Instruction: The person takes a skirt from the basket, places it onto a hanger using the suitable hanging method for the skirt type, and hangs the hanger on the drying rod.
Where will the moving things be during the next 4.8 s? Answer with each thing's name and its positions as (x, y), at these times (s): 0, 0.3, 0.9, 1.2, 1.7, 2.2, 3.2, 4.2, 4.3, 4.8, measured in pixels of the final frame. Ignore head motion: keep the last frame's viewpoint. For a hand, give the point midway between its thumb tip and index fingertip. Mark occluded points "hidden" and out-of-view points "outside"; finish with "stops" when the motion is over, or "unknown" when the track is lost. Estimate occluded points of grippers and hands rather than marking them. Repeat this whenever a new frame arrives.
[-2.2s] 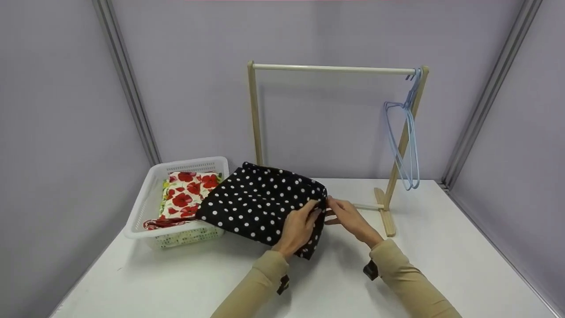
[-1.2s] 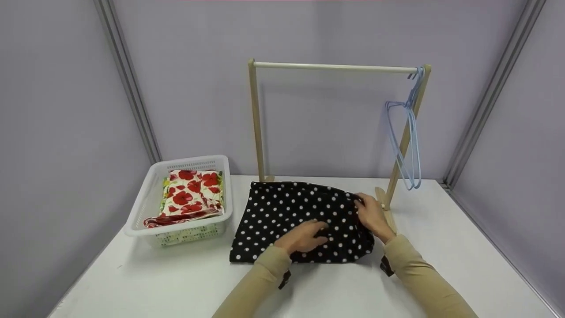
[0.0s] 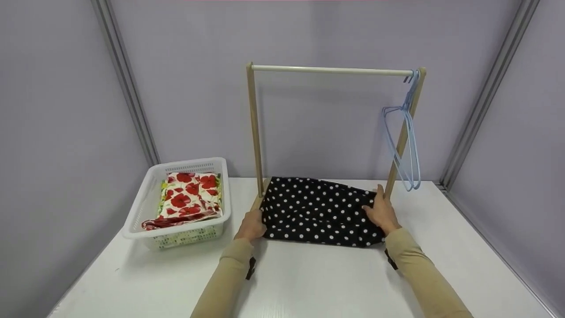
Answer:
black polka-dot skirt: (320, 212) (319, 213) (321, 209) (319, 210) (321, 212) (323, 215) (320, 207) (317, 214) (317, 217) (312, 230)
left hand: (261, 224) (260, 220) (264, 212) (262, 214) (264, 205) (269, 231) (269, 211) (259, 223) (258, 226) (258, 232)
right hand: (370, 196) (369, 200) (370, 196) (362, 203) (367, 230) (368, 231) (363, 213) (365, 221) (368, 221) (356, 239)

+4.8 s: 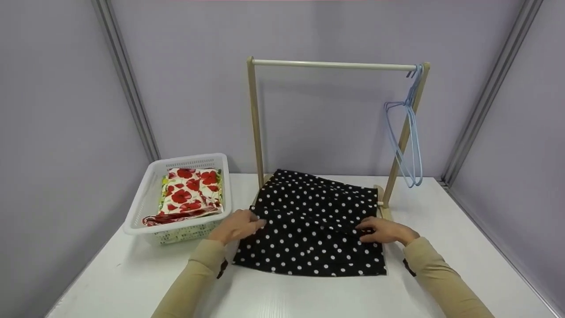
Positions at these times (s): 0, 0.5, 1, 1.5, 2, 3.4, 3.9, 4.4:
left hand: (259, 228) (259, 214) (264, 206) (269, 228) (276, 235) (286, 246) stops
right hand: (357, 235) (348, 234) (346, 234) (345, 232) (362, 213) (432, 157) (413, 146) (411, 146)

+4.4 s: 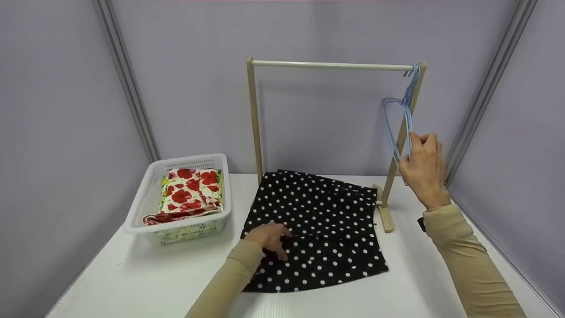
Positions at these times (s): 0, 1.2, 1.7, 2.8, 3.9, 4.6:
light blue wire hanger: (399, 131) (394, 106) (386, 110) (360, 155) (364, 187) (374, 206)
right hand: (409, 145) (411, 128) (401, 132) (372, 160) (363, 185) (378, 190)

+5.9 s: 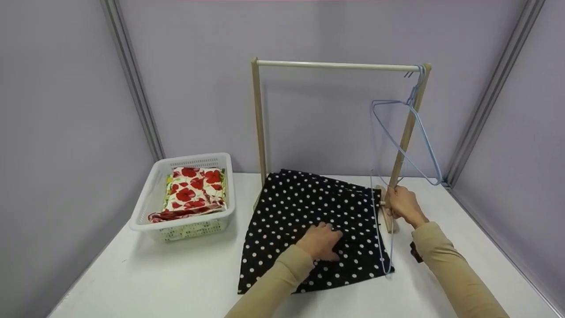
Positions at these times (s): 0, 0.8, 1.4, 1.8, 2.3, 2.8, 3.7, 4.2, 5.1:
black polka-dot skirt: (316, 230) (313, 229) (310, 225) (302, 222) (303, 223) (312, 225) stops
light blue wire hanger: (382, 215) (382, 211) (393, 217) (391, 217) (376, 218) (366, 214) (356, 214) (344, 216) (318, 214)
left hand: (337, 250) (347, 246) (340, 234) (328, 213) (332, 214) (348, 225) (356, 208) (342, 197) (316, 190)
right hand: (387, 193) (389, 190) (394, 194) (394, 195) (377, 194) (364, 190) (358, 215) (351, 227) (354, 229)

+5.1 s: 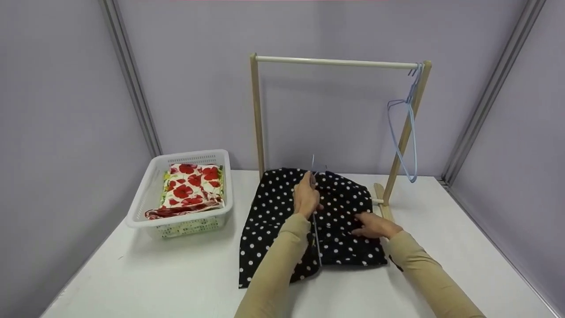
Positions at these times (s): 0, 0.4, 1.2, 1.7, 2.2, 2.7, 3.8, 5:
black polka-dot skirt: (311, 224) (309, 223) (309, 221) (309, 221) (308, 221) (309, 222) (309, 221) (311, 210)
light blue wire hanger: (315, 212) (313, 212) (309, 211) (309, 210) (313, 212) (313, 211) (308, 212) (318, 195)
left hand: (314, 188) (316, 191) (311, 188) (312, 186) (323, 189) (317, 188) (308, 191) (320, 172)
right hand: (351, 227) (358, 217) (356, 182) (369, 192) (370, 194) (365, 203) unknown

